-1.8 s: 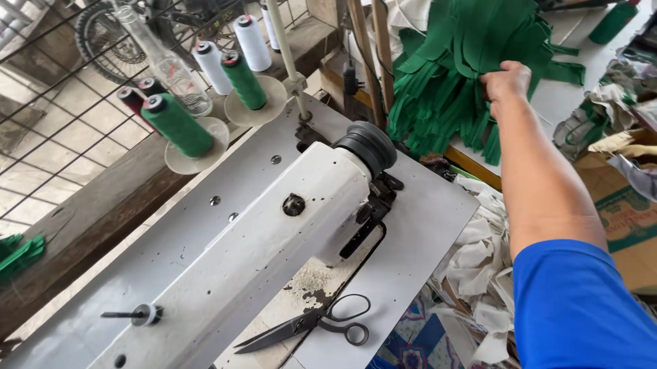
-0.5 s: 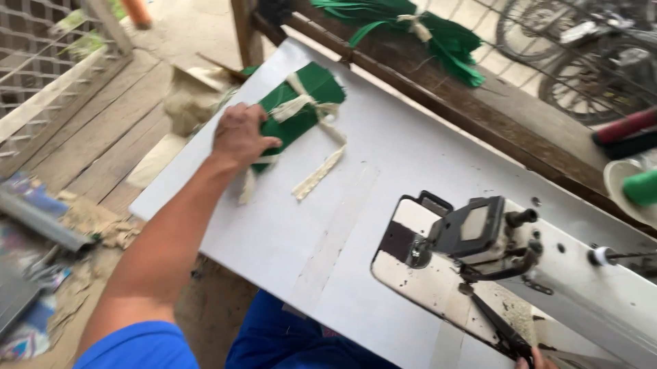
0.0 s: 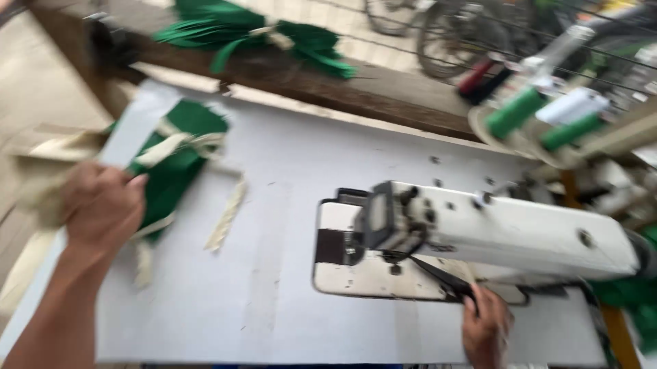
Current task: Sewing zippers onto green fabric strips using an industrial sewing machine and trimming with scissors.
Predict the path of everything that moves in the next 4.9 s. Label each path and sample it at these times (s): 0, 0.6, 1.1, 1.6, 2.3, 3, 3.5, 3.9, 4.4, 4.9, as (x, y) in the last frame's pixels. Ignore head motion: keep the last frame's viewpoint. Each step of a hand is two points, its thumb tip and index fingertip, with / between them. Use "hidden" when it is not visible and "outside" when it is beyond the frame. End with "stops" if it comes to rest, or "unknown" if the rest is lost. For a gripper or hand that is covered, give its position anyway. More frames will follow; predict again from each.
wide green fabric strip: hidden (270, 275) (291, 309) (305, 323) (338, 347) (345, 351) (348, 350) (345, 351) (344, 355) (347, 343)
left hand: (146, 182)/(135, 185) (275, 308)/(264, 286) (315, 342)/(298, 327) (289, 297)/(289, 282) (339, 352)/(338, 330) (340, 345)/(346, 340) (342, 342)/(351, 330) (343, 342)/(349, 329) (338, 344)/(344, 330) (336, 337)/(345, 328)
right hand: (471, 301)/(475, 286) (439, 316)/(442, 308) (329, 348)/(327, 345) unknown

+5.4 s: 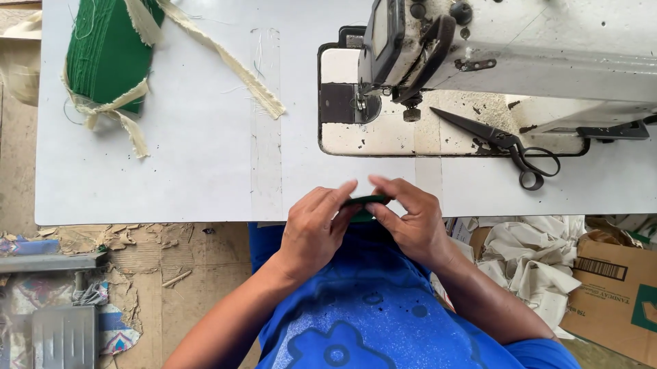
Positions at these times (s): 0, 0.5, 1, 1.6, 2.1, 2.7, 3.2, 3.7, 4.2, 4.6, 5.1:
wide green fabric strip: (364, 204) (355, 197) (355, 207) (352, 202) (347, 210) (320, 253) (344, 224) (340, 220) (344, 214) (336, 200) (339, 207)
left hand: (355, 204)/(356, 183) (317, 186)/(306, 174) (335, 209)/(334, 194) (329, 205)/(329, 195) (322, 207)/(319, 207) (329, 208)/(334, 216) (350, 212)/(355, 169) (342, 192)/(347, 144) (354, 206)/(347, 139) (336, 211)/(346, 146) (352, 211)/(354, 198)
right hand: (370, 206)/(370, 180) (378, 208)/(376, 180) (373, 205)/(371, 190) (375, 199)/(372, 185) (365, 207)/(364, 201) (333, 213)/(329, 219) (352, 226)/(350, 226) (343, 206)/(339, 207) (347, 202)/(346, 203) (351, 199)/(353, 200) (354, 192)/(351, 200)

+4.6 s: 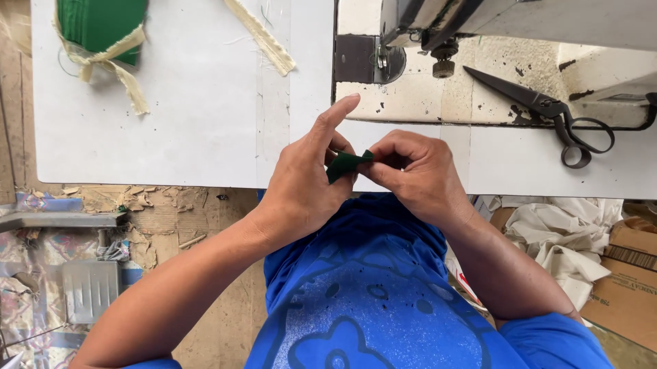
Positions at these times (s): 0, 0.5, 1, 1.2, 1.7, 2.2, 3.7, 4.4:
wide green fabric strip: (344, 167) (347, 175) (346, 172) (343, 170) (339, 169) (330, 165) (334, 117) (294, 76)
left hand: (343, 180)/(357, 103) (361, 181)/(365, 166) (362, 180)/(363, 173) (355, 181)/(360, 174) (347, 178)/(345, 170) (343, 176)/(333, 171) (367, 107)/(363, 101) (350, 92)/(357, 83)
right hand: (360, 168)/(363, 168) (364, 159)/(361, 168) (368, 161)/(367, 176) (368, 161)/(367, 175) (357, 172)/(363, 185) (356, 166)/(362, 173) (389, 131)/(382, 121) (378, 132)/(379, 120)

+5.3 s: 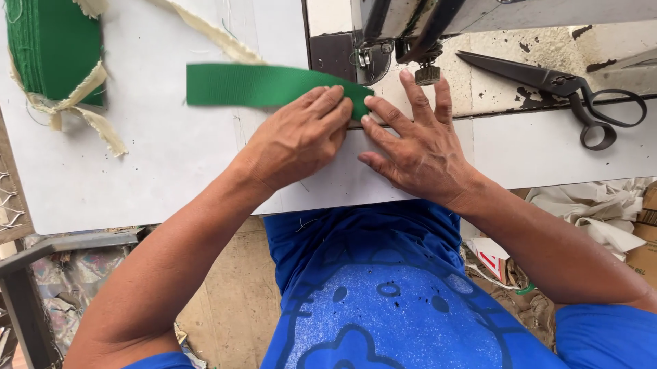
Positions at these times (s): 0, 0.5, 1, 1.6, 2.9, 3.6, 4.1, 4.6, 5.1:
wide green fabric strip: (279, 86) (275, 57) (286, 66) (283, 47) (283, 56) (277, 46) stops
green zipper: hidden hidden hidden hidden hidden (368, 201) (368, 199) (377, 214) (379, 199)
left hand: (347, 119)/(346, 107) (347, 107)/(349, 97) (344, 103)/(350, 94) (346, 104)/(355, 87) unknown
right hand: (359, 154)/(365, 121) (354, 139)/(367, 93) (357, 132)/(371, 87) (365, 131)/(370, 89) (371, 121)/(367, 86) (380, 183)/(372, 165) (373, 177)/(373, 174) (388, 181)/(380, 177) (390, 167)/(383, 174)

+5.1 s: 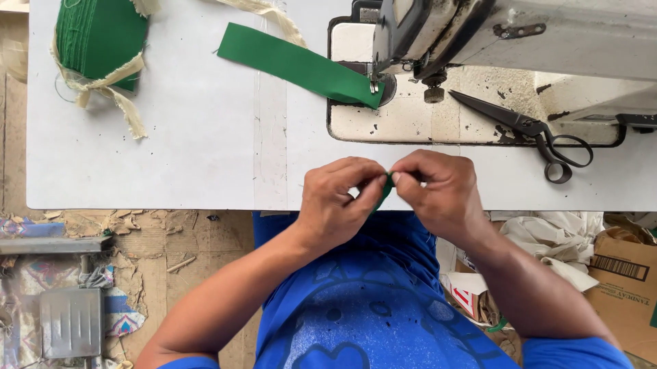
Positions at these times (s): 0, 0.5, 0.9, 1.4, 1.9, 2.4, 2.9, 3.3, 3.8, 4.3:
green zipper: (383, 195) (368, 191) (366, 192) (357, 163) (356, 158) (357, 159) (355, 163) (355, 163) (359, 161) (359, 160)
left hand: (380, 174)/(386, 173) (363, 152)/(369, 154) (366, 141)/(368, 142) (356, 95)/(353, 105) (359, 97)/(351, 106) (360, 95)/(354, 104) (359, 99)/(354, 108) (359, 100)/(350, 111) (361, 102)/(350, 112) (359, 106)/(351, 113)
right hand: (394, 168)/(387, 174) (400, 162)/(398, 155) (384, 167)/(377, 169) (371, 127)/(363, 130) (370, 127)/(363, 127) (366, 127)/(366, 127) (363, 118)/(369, 118) (365, 115)/(369, 115) (369, 114)/(370, 111) (378, 118)/(371, 111)

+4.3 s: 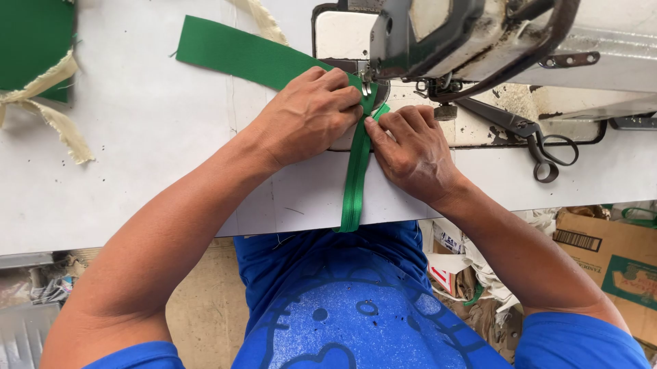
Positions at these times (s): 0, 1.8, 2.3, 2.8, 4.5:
wide green fabric strip: (269, 64) hidden hidden hidden (275, 159)
green zipper: (356, 172) (346, 162) (344, 160) (344, 158) (368, 158)
right hand: (377, 126)/(369, 119) (371, 126)/(370, 102) (370, 125)/(369, 100) (370, 125)/(368, 101) (389, 106)/(385, 114)

